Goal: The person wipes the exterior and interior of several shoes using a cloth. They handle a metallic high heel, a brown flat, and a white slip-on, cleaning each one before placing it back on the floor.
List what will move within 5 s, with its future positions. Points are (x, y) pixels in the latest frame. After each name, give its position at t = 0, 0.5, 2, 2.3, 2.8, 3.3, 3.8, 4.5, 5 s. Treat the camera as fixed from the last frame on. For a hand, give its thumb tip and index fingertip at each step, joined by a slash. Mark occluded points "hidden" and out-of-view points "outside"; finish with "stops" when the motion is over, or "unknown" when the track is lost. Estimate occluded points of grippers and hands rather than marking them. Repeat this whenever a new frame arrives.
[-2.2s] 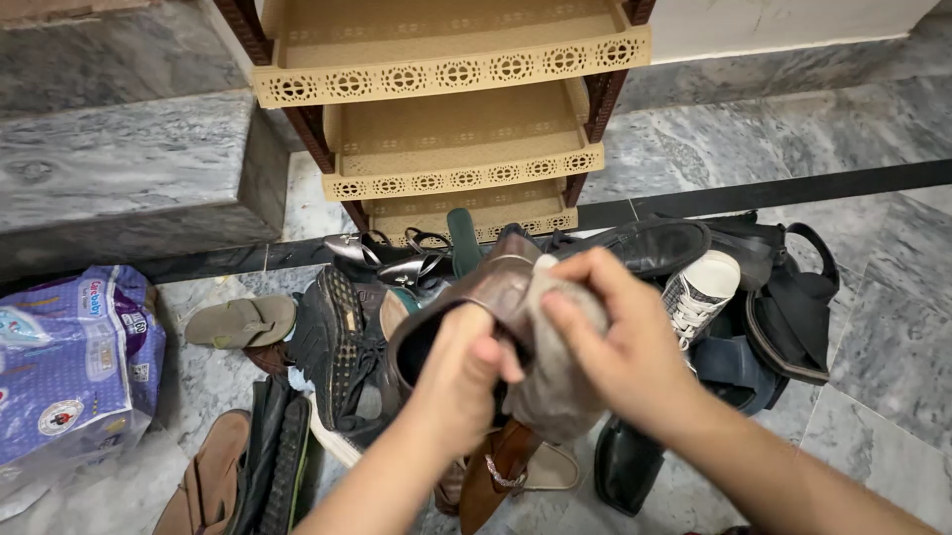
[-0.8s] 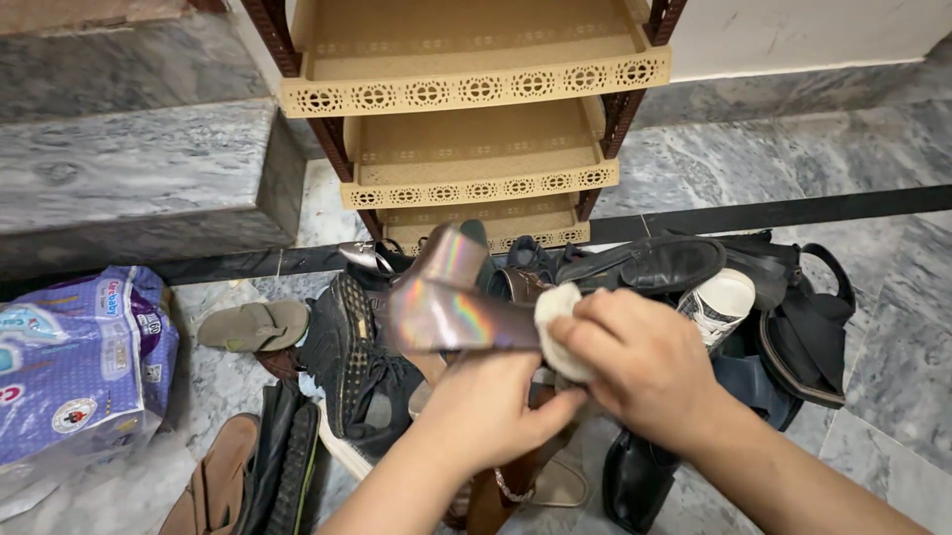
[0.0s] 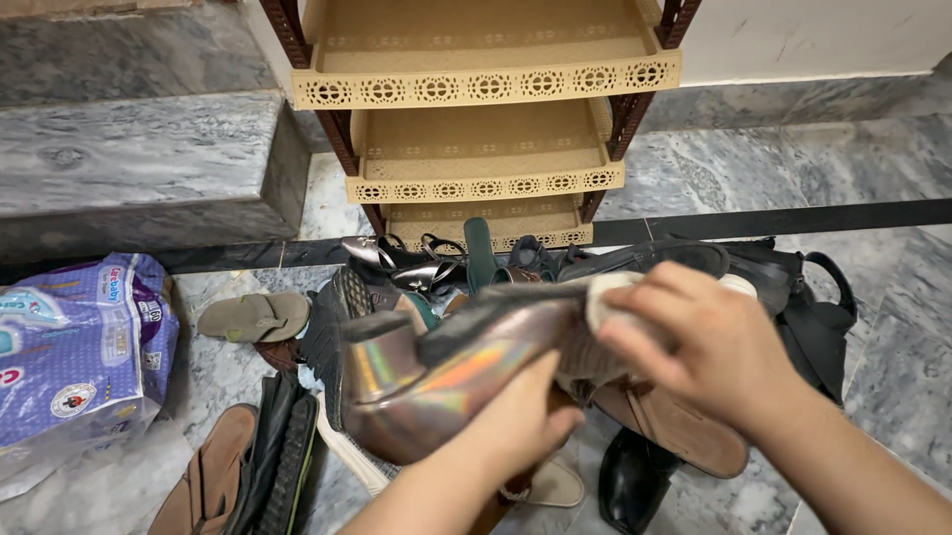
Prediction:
metallic block-heel shoe: (461, 364) (468, 375) (475, 371) (479, 370) (555, 358) (557, 364) (544, 358) (520, 331) (509, 293)
grey-beige cleaning cloth: (602, 330) (590, 364) (613, 363) (609, 366) (624, 356) (632, 336) (599, 339) (610, 384) (597, 376)
left hand: (584, 417)/(563, 344) (589, 424)/(589, 350) (608, 452)/(587, 379) (623, 459)/(597, 367) (511, 323)/(561, 317) (516, 331)/(552, 331) (501, 321)/(555, 319) (569, 374)/(568, 312) (540, 317)/(531, 284)
right hand: (608, 337)/(611, 299) (587, 336)/(586, 318) (618, 337)/(617, 315) (622, 327)/(612, 306) (643, 297)/(641, 276) (636, 297)/(632, 265) (605, 333)/(581, 302) (603, 339)/(584, 323) (613, 341)/(589, 322)

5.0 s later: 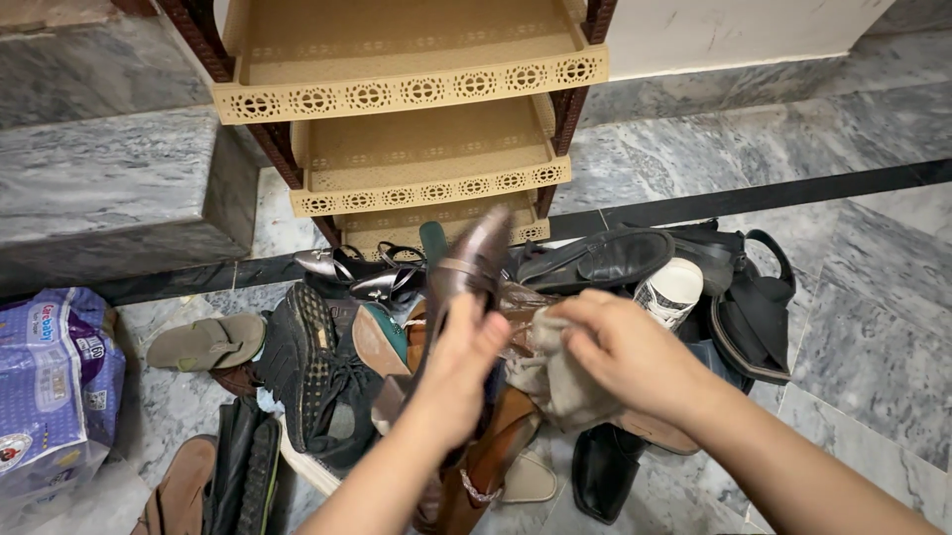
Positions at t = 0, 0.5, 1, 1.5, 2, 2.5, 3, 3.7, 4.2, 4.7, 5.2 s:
metallic block-heel shoe: (464, 297) (458, 282) (398, 269) stops
grey-beige cleaning cloth: (562, 372) (645, 327) (641, 328) (627, 352) (597, 352) (575, 312) (514, 333) (544, 320) (570, 331) (564, 268) (561, 255)
brown suede flat with braided strap: (483, 464) (483, 464) (493, 439) (539, 444) (401, 314) outside hidden hidden hidden (360, 298) (386, 321)
left hand: (497, 319)/(492, 285) (497, 314)/(461, 281) (495, 494)/(487, 499) (559, 476)/(549, 459) (333, 277)/(414, 237) (194, 290)/(323, 215) (291, 285)/(409, 216) (245, 283)/(427, 183) (379, 296)/(486, 223) (419, 260)/(494, 227) (544, 312)/(550, 303)
right hand: (575, 337)/(552, 319) (684, 248)/(678, 222) (671, 255)/(664, 233) (649, 333)/(632, 261) (630, 288)/(612, 264) (632, 236)/(611, 221) (571, 200)/(551, 196) (633, 145)/(589, 149) (631, 193)/(593, 215) (618, 187)/(619, 168) (576, 268)/(574, 183)

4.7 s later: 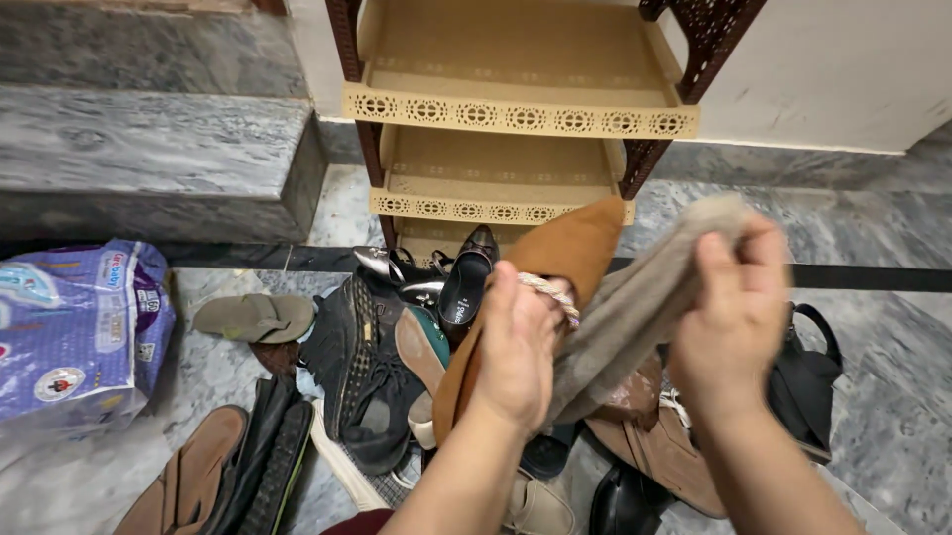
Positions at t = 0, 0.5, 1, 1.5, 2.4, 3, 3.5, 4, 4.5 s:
grey-beige cleaning cloth: (643, 305) (636, 293) (599, 328) (562, 320) (659, 363) (625, 357) (630, 347) (637, 351) (619, 345)
brown suede flat with braided strap: (535, 290) (496, 329) (490, 331) (466, 323) (484, 355) (479, 364) (486, 368) (484, 372) (474, 369)
left hand: (502, 273)/(570, 254) (618, 345)/(616, 338) (597, 326)/(598, 299) (538, 282)/(550, 275) (618, 371)/(610, 366) (602, 388)/(600, 358) (622, 415)/(611, 371) (617, 422)/(594, 333) (608, 425)/(594, 372)
right hand: (714, 236)/(716, 218) (648, 307)/(663, 225) (616, 327)/(606, 294) (580, 329)/(634, 248) (740, 267)/(700, 259) (615, 328)/(612, 286) (628, 309)/(624, 285) (629, 309)/(621, 288) (601, 336)/(598, 312)

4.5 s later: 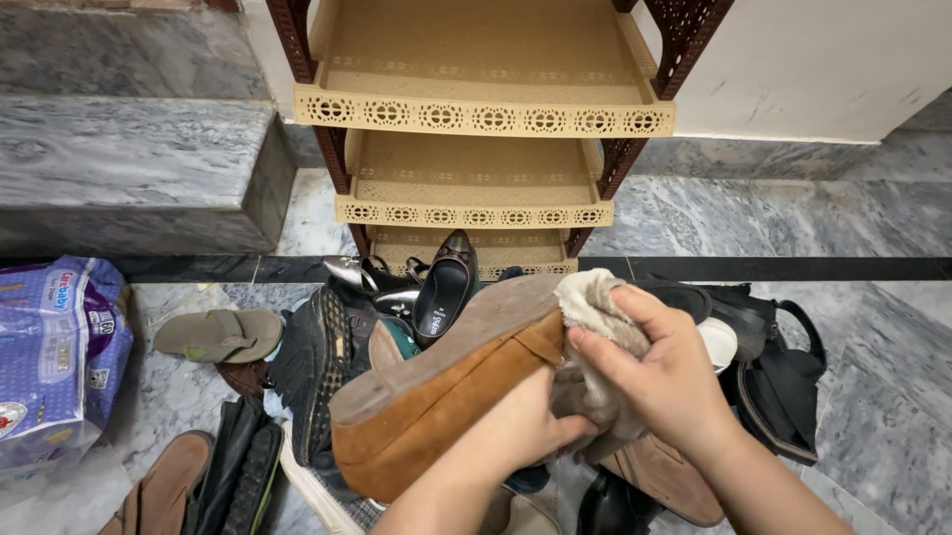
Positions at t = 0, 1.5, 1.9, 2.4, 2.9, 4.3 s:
grey-beige cleaning cloth: (598, 349) (528, 374) (638, 359) (612, 393) (578, 436) (613, 367)
brown suede flat with braided strap: (449, 379) (454, 413) (477, 373) (486, 329) (480, 290) (563, 345)
left hand: (592, 431)/(575, 374) (628, 461)/(624, 399) (594, 448)/(566, 396) (585, 417)/(587, 367) (572, 356)/(561, 360) (559, 396)/(582, 356)
right hand: (579, 341)/(575, 315) (536, 407)/(518, 374) (655, 292)/(651, 272) (629, 367)/(579, 324) (558, 422)/(537, 348) (604, 368)/(591, 302)

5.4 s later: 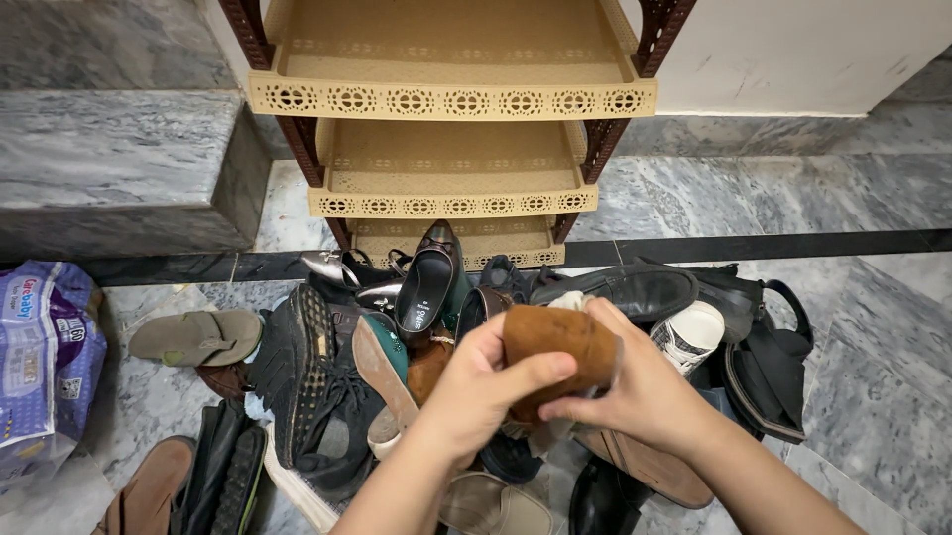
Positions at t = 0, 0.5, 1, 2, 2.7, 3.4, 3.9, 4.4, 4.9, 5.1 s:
grey-beige cleaning cloth: (570, 320) (574, 329) (579, 334) (588, 393) (568, 333) (565, 332) (596, 350) (605, 350) (595, 351) (615, 346)
brown suede flat with braided strap: (558, 357) (549, 366) (550, 364) (534, 337) (540, 366) (525, 346) (523, 290) (542, 325) (548, 325) (562, 328)
left hand: (557, 355)/(562, 330) (558, 359)/(561, 345) (558, 356)/(565, 345) (545, 337)/(552, 327) (565, 367)/(554, 359) (530, 328)/(533, 336) (489, 330)/(505, 322) (541, 359)/(541, 325) (549, 379)/(545, 354) (556, 394)/(545, 359)
right hand: (545, 421)/(560, 332) (542, 411)/(579, 337) (545, 412)/(588, 335) (577, 378)/(575, 330) (547, 425)/(565, 350) (575, 406)/(575, 336) (610, 357)/(603, 310) (615, 357)/(607, 299) (612, 362)/(601, 333) (632, 342)/(622, 313)

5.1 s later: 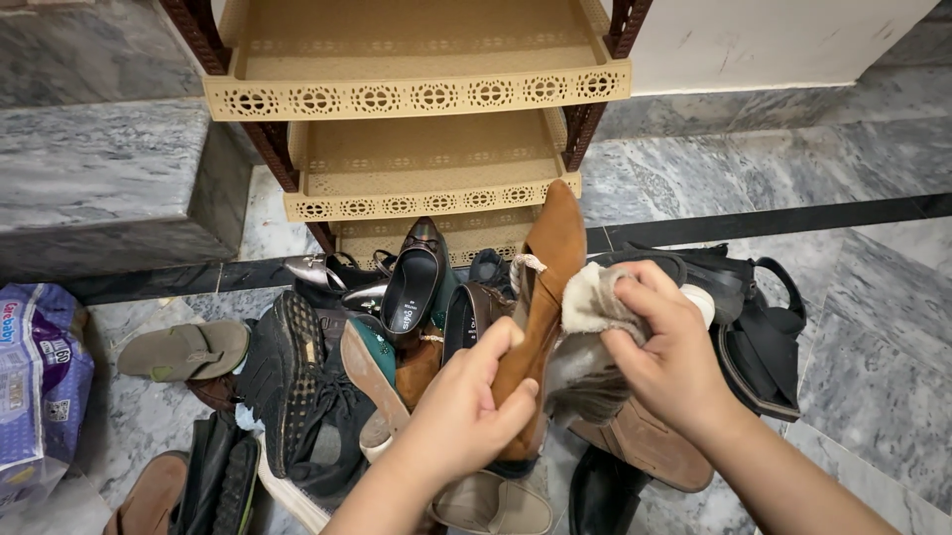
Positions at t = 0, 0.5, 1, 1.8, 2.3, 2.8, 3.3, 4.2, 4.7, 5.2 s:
grey-beige cleaning cloth: (592, 334) (668, 304) (645, 365) (595, 370) (597, 306) (517, 390) (568, 318) (546, 328) (514, 355) (507, 368)
brown suede flat with braided strap: (538, 320) (575, 327) (580, 329) (531, 329) (497, 333) (437, 316) (472, 335) (443, 355) (424, 364) (417, 394)
left hand: (534, 387)/(523, 352) (549, 444)/(560, 422) (550, 434)/(549, 412) (463, 342)/(527, 318) (354, 332)/(471, 329) (253, 337)/(387, 328) (398, 320)/(477, 361) (421, 344)/(517, 335) (494, 407)/(524, 332) (558, 474)/(549, 376)
right hand: (610, 329)/(598, 301) (689, 266)/(676, 233) (643, 280)/(632, 263) (595, 303)/(587, 270) (609, 299)/(602, 246) (534, 364)/(513, 342) (586, 304)/(573, 275) (564, 330)/(554, 291) (544, 369)/(523, 326) (537, 391)/(519, 362)

